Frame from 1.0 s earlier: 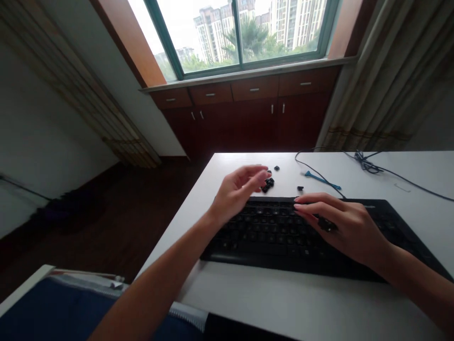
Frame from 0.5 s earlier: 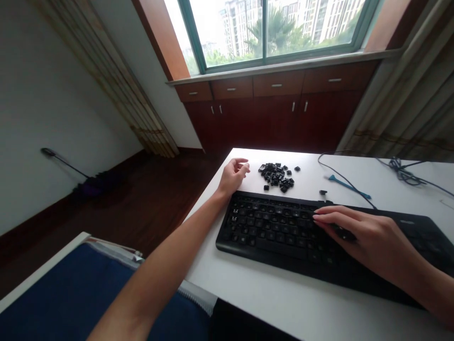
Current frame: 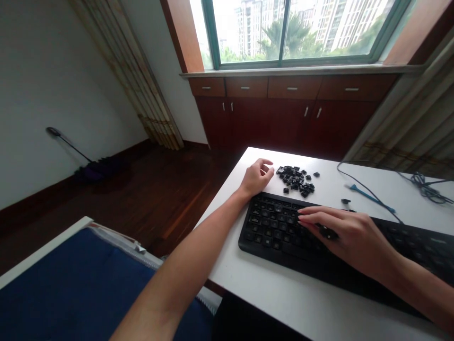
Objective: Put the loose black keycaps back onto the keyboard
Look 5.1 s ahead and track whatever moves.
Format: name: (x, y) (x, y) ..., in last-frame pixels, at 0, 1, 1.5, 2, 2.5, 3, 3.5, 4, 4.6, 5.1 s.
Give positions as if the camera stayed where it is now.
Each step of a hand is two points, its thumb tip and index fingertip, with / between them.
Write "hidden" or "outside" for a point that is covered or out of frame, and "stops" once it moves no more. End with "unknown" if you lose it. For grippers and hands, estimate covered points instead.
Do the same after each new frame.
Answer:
black handheld tool: (326, 232) (311, 225) (311, 223) (321, 181) (329, 174) (353, 178) (367, 180) (348, 183) (324, 185) (323, 184)
left hand: (275, 169)/(272, 165) (284, 179)/(282, 185) (281, 167)/(278, 176) (282, 169)/(277, 176) (278, 167)/(267, 174) (274, 168)/(264, 173) (272, 166)/(278, 165) (282, 175)/(286, 170) (286, 184)/(294, 182) (287, 181)/(294, 180)
right hand: (311, 225)/(301, 222) (305, 220)/(287, 215) (299, 219)/(286, 215) (297, 176)/(319, 200) (285, 170)/(305, 196) unknown

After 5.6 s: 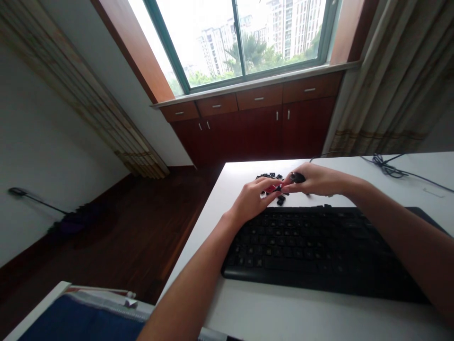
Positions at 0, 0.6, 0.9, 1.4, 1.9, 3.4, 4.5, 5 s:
black handheld tool: (298, 177) (305, 175) (305, 175) (299, 177) (296, 180) (290, 184) (296, 175) (295, 174)
left hand: (280, 194)/(284, 184) (284, 198)/(284, 192) (284, 198)/(284, 192) (284, 199)/(277, 198) (286, 201)/(273, 194) (286, 200)/(277, 193) (279, 190)/(275, 184) (278, 189)/(274, 183)
right hand: (282, 192)/(285, 191) (290, 188)/(290, 191) (291, 189)/(292, 191) (285, 191)/(286, 193) (282, 191)/(280, 193) (277, 196)/(282, 200) (281, 184)/(276, 181) (281, 189)/(279, 181)

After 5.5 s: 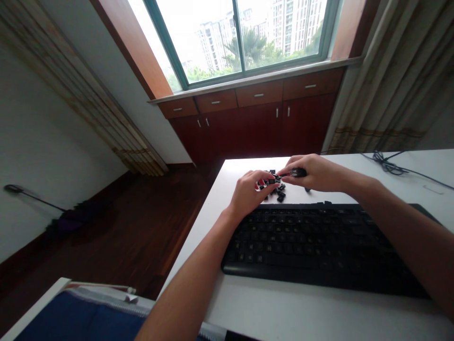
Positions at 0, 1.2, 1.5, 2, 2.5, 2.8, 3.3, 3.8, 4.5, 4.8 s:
black handheld tool: (299, 172) (298, 177) (294, 189) (295, 190) (345, 207) (342, 214) (344, 215) (346, 215) (346, 213) (340, 221)
small black keycap: hidden (282, 188) (283, 200) (286, 205) (313, 204) (313, 209) (316, 209) (313, 209) hidden hidden
small black keycap: hidden hidden hidden hidden (284, 196) (287, 198) (288, 199) (288, 199) (290, 199) (294, 201)
left hand: (279, 186)/(275, 180) (248, 161)/(245, 162) (250, 162)/(247, 162) (258, 165)/(253, 165) (290, 199)/(286, 194) (293, 202)/(290, 197) (293, 202)/(290, 198) (295, 204)/(291, 197) (297, 205)/(293, 198) (301, 208)/(295, 197)
right hand: (284, 181)/(280, 179) (287, 190)/(283, 189) (289, 202)/(284, 201) (290, 207)/(287, 205) (323, 209)/(313, 206) (324, 216)/(315, 214) (324, 215)/(316, 214) (327, 216)/(316, 213) (328, 214)/(317, 207) (324, 216)/(311, 204)

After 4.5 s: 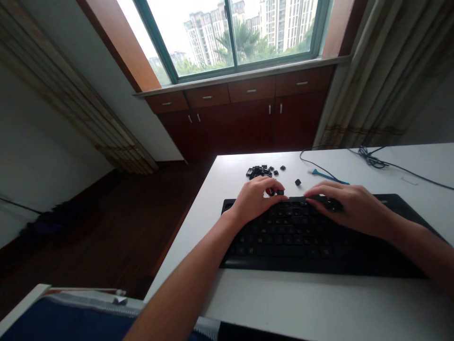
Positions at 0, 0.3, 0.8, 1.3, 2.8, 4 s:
black handheld tool: (332, 204) (327, 211) (334, 211) (398, 187) (370, 204) (412, 165)
small black keycap: (280, 192) (284, 194) (300, 198) hidden hidden hidden
left hand: (287, 198)/(284, 192) (290, 200)/(286, 190) (299, 205)/(295, 200) (305, 208)/(300, 202) (304, 210)/(296, 211) (304, 210)/(297, 211)
right hand: (316, 205)/(306, 199) (312, 208)/(300, 197) (317, 204)/(306, 195) (366, 189)/(357, 183) (352, 205)/(337, 202) (369, 162)/(387, 177)

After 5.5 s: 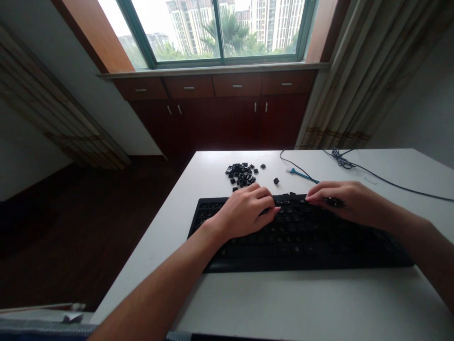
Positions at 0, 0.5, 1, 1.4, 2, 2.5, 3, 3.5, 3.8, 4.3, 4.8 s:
black handheld tool: (333, 202) (336, 200) (334, 201) (340, 195) (335, 199) (335, 199) (365, 176) (333, 169) (327, 173) (310, 175) (265, 169)
right hand: (316, 204)/(308, 205) (317, 204)/(308, 204) (316, 205)/(309, 205) (319, 201)/(310, 200) (316, 205)/(309, 204) (315, 205)/(307, 203) (330, 174)/(344, 188) (307, 163)/(328, 184) (306, 165)/(319, 182) (289, 177)/(291, 178) (260, 170)/(255, 165)

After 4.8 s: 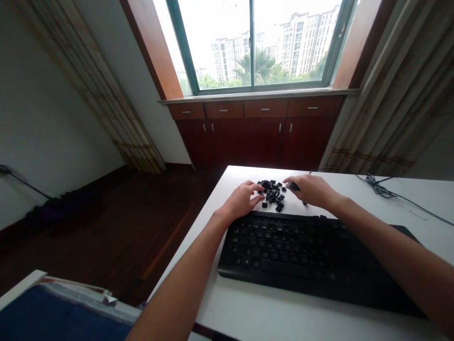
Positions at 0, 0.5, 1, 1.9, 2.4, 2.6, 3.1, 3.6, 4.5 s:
black handheld tool: (294, 188) (290, 188) (305, 186) (319, 183) (421, 204) (447, 217) outside outside outside
small black keycap: hidden (282, 190) (285, 177) (298, 179) (379, 194) (401, 211) (412, 232) (413, 234) (415, 237)
larger black keycap: hidden (261, 196) (261, 196) (262, 180) (283, 188) (299, 200) (304, 213) stops
left hand: (264, 197)/(265, 192) (265, 200)/(269, 195) (265, 200)/(270, 196) (259, 177)/(263, 175) (281, 185)/(284, 183) (296, 196)/(299, 195) (301, 210)/(302, 204) stops
right hand: (290, 188)/(284, 182) (284, 191)/(283, 187) (287, 174)/(281, 178) (296, 176)/(292, 177) (384, 195)/(372, 191) (411, 221)/(399, 209) (425, 241)/(407, 228) (430, 246)/(419, 239) (430, 248)/(415, 236)

